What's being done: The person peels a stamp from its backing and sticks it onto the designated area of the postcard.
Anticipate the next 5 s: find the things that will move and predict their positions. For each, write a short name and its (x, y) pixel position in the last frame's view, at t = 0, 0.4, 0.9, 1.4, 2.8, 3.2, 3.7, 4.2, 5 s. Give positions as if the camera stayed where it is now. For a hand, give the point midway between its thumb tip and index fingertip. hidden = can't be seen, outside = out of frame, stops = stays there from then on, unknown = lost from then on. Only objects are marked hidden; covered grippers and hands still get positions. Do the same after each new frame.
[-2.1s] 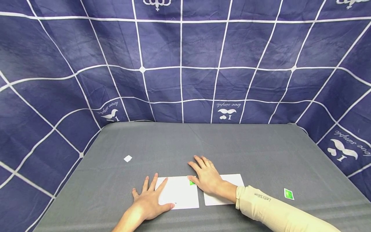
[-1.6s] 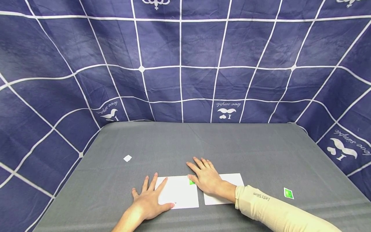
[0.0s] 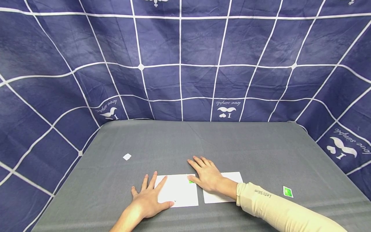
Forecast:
green postage stamp: (288, 191) (288, 191) (288, 191) (288, 191) (288, 191) (288, 191) (288, 191) (288, 191) (287, 183)
right hand: (186, 171) (186, 173) (187, 174) (188, 172) (190, 176) (191, 171) (217, 160) (266, 169) (285, 184)

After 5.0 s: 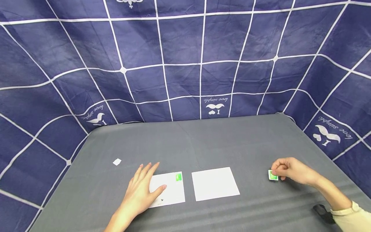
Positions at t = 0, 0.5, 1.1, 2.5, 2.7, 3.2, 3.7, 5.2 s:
green postage stamp: (273, 175) (228, 171) (205, 171) (188, 156) stops
left hand: (160, 178) (206, 180) (201, 176) (187, 163) (187, 162) (190, 163) stops
right hand: (272, 176) (222, 165) (198, 163) (190, 156) (186, 156) stops

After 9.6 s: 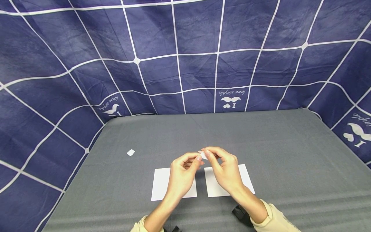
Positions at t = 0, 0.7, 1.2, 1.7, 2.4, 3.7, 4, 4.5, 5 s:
green postage stamp: (203, 154) (204, 153) (205, 153) (205, 152) (206, 152) (208, 151) stops
right hand: (202, 153) (203, 151) (203, 150) (205, 150) (206, 149) (208, 147) stops

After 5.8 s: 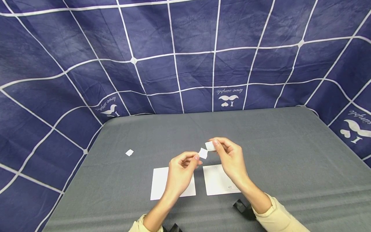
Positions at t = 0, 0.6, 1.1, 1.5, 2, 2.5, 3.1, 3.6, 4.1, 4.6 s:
green postage stamp: (210, 146) (211, 146) (212, 146) (211, 145) (212, 145) (211, 146) (212, 146) (213, 145) (205, 150) (201, 151)
white stamp backing paper: (203, 153) (202, 153) (190, 147) (169, 145) (142, 150) (131, 152) stops
left hand: (197, 158) (196, 157) (184, 152) (162, 149) (134, 152) (122, 155) (119, 155) (159, 142) (201, 161) (198, 160)
right hand: (210, 142) (211, 142) (211, 141) (211, 141) (211, 142) (211, 142) (211, 142) (213, 141) (205, 151) (198, 160)

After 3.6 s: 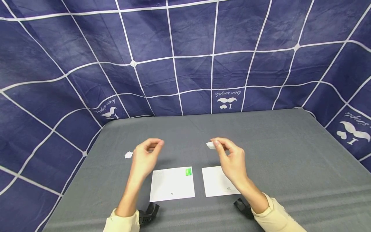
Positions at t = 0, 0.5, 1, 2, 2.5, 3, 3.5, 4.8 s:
green postage stamp: (211, 146) (203, 151) (200, 152) (198, 160) (198, 164) (204, 157) (209, 151) (232, 161)
left hand: (158, 144) (200, 161) (197, 161) (193, 164) (194, 165) (195, 164) (211, 183) unknown
right hand: (212, 142) (204, 152) (197, 161) (197, 161) (197, 166) (204, 158) (209, 151) (232, 161)

